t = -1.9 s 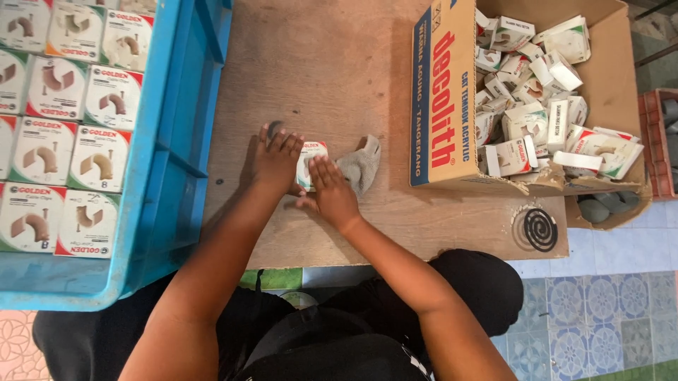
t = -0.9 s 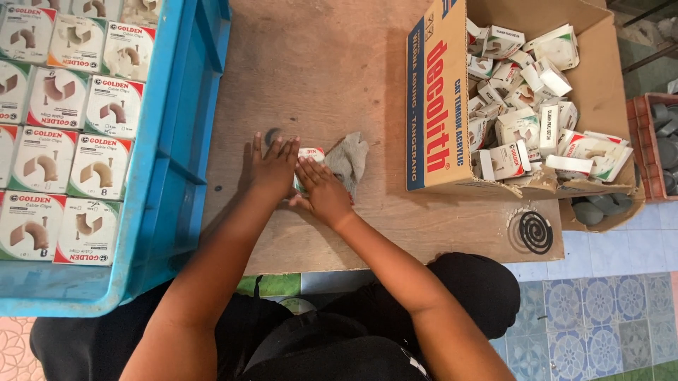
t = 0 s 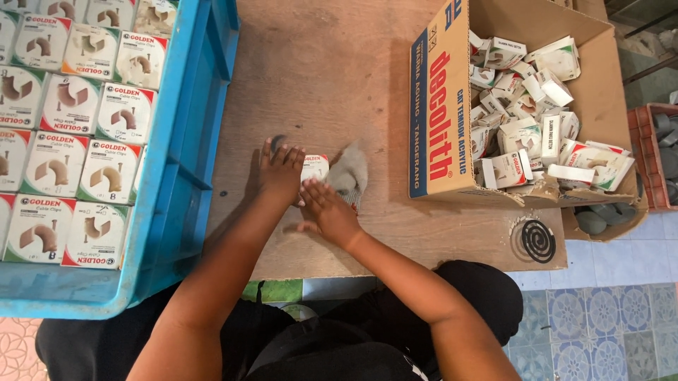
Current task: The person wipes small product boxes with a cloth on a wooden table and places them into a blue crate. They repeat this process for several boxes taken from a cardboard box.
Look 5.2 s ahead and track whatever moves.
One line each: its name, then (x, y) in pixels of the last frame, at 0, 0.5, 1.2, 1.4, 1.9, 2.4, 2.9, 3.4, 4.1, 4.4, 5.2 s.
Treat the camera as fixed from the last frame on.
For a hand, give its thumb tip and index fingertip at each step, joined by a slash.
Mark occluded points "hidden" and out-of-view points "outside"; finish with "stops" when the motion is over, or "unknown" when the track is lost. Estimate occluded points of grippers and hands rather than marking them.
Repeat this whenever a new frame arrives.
small white Golden cable clip box: (311, 178) (312, 177) (313, 179) (316, 179) (312, 175) (316, 166) (321, 161) (310, 182) stops
grey glove wiping cloth: (349, 175) (350, 172) (358, 168) (362, 169) (361, 169) (361, 169) (361, 169) (361, 169) (354, 169) stops
left hand: (303, 201)/(302, 150) (304, 200)/(301, 150) (306, 201)/(300, 151) (307, 203)/(302, 152) (300, 195)/(307, 145) (303, 166)/(310, 149) (311, 151)/(310, 151) (305, 208)/(306, 178) (306, 208)/(306, 179) (308, 205)/(307, 179) (303, 201)/(299, 166)
right hand: (295, 230)/(300, 189) (306, 232)/(307, 195) (317, 191)/(320, 164) (312, 184)/(325, 144) (317, 198)/(308, 153) (316, 172)/(314, 156) (320, 162)/(321, 150) (309, 212)/(310, 186) (325, 161)/(319, 153) (323, 179)/(316, 174) (311, 205)/(314, 182)

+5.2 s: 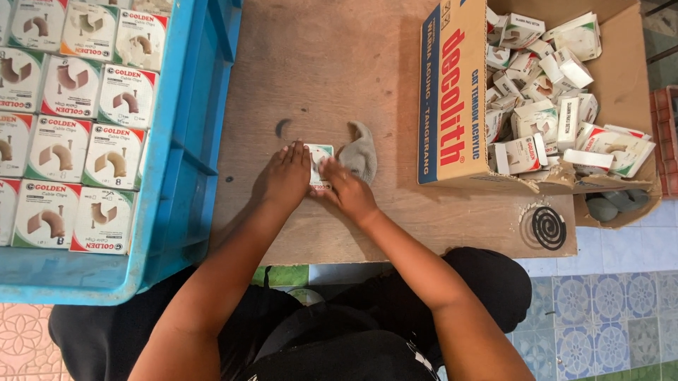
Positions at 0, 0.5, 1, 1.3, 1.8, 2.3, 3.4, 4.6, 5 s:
left hand: (309, 186)/(304, 150) (310, 190)/(305, 149) (298, 194)/(302, 149) (298, 194)/(303, 149) (298, 193)/(304, 148) (299, 196)/(303, 134) (304, 187)/(309, 136) (299, 194)/(305, 143) (299, 192)/(306, 143)
right hand: (318, 190)/(320, 167) (314, 192)/(318, 164) (315, 212)/(317, 181) (313, 214)/(313, 187) (312, 209)/(309, 187) (301, 176)/(302, 152) (302, 179)/(309, 149) (305, 213)/(314, 176) (300, 204)/(310, 167)

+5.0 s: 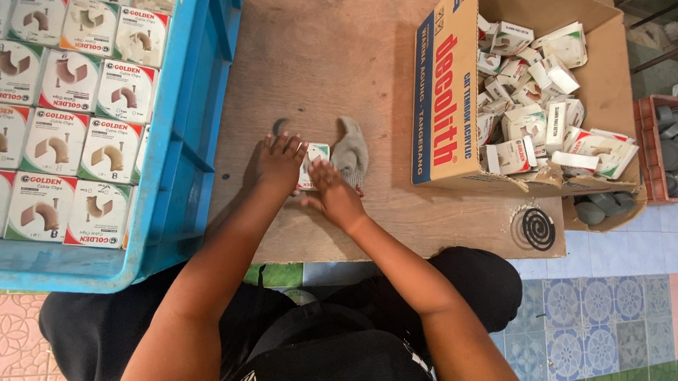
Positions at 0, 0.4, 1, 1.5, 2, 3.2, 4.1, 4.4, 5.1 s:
right hand: (298, 203)/(308, 167) (305, 195)/(311, 163) (323, 208)/(320, 191) (317, 202)/(314, 188) (297, 208)/(294, 184) (293, 188)/(297, 158) (298, 196)/(301, 162) (299, 186)/(308, 152) (304, 200)/(307, 169)

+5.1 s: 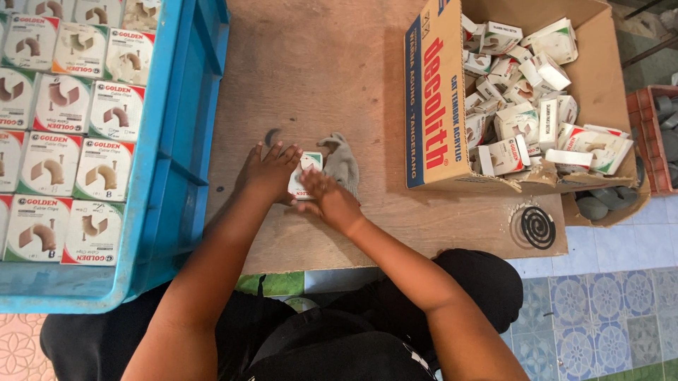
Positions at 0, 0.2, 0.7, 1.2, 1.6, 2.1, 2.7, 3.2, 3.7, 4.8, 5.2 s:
grey glove wiping cloth: (341, 165) (342, 162) (343, 160) (342, 162) (340, 154) (341, 155) (340, 159) (338, 169) (342, 156) (345, 146) (348, 148)
right hand: (296, 208)/(299, 176) (292, 190)/(299, 161) (292, 186)/(301, 158) (295, 199)/(301, 167) (302, 185)/(303, 160) (301, 178)/(302, 158) (298, 188)/(299, 163) (297, 215)/(296, 190) (287, 186)/(294, 159) (307, 168)/(316, 142) (308, 206)/(306, 156)

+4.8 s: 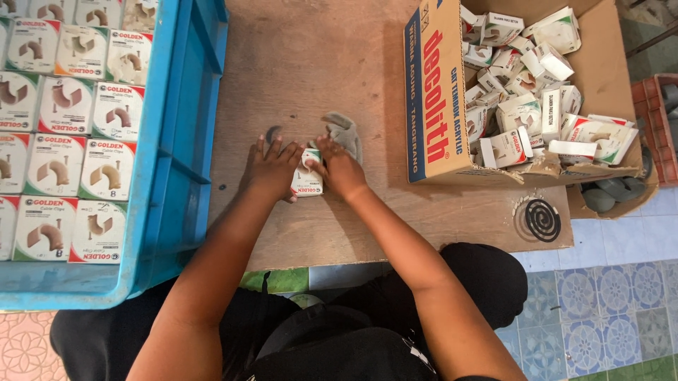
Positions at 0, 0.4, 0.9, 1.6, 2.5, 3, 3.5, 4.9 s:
small white Golden cable clip box: (307, 173) (308, 175) (305, 159) (309, 163) (301, 166) (302, 167) (301, 166) (297, 165)
left hand: (295, 201)/(301, 146) (297, 200)/(303, 148) (296, 176)/(305, 140) (302, 171)/(302, 163) (299, 194)/(298, 161) (297, 194)/(297, 170) (293, 193)/(297, 172) (294, 188)/(292, 170)
right hand: (306, 164)/(316, 137) (308, 202)/(306, 152) (309, 178)/(305, 146) (314, 173)/(309, 161) (302, 198)/(301, 165) (331, 156)/(315, 140) (318, 188)/(305, 167) (292, 185)/(303, 150)

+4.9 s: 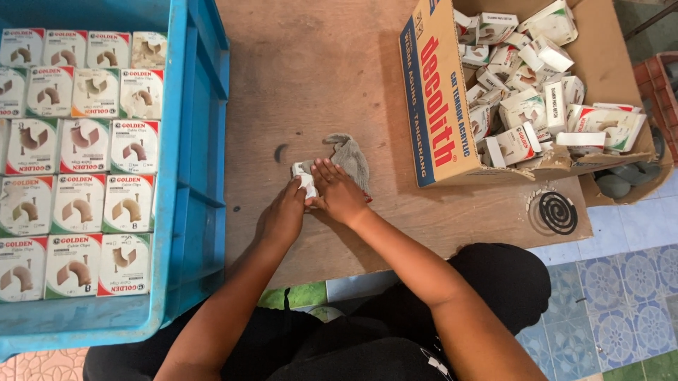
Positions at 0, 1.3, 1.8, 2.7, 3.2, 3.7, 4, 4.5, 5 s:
grey glove wiping cloth: (350, 162) (347, 168) (345, 166) (344, 171) (346, 167) (348, 163) (350, 155) (352, 161) (351, 179)
left hand: (307, 206)/(303, 189) (306, 211)/(292, 162) (308, 212)/(294, 160) (307, 214)/(296, 161) (306, 214)/(295, 162) (306, 209)/(298, 170) stops
right hand: (304, 204)/(312, 168) (298, 224)/(303, 185) (307, 230)/(303, 190) (310, 235)/(305, 202) (300, 219)/(302, 185) (298, 207)/(301, 176) (308, 194)/(313, 163) (305, 197)/(311, 167) (320, 234)/(316, 206)

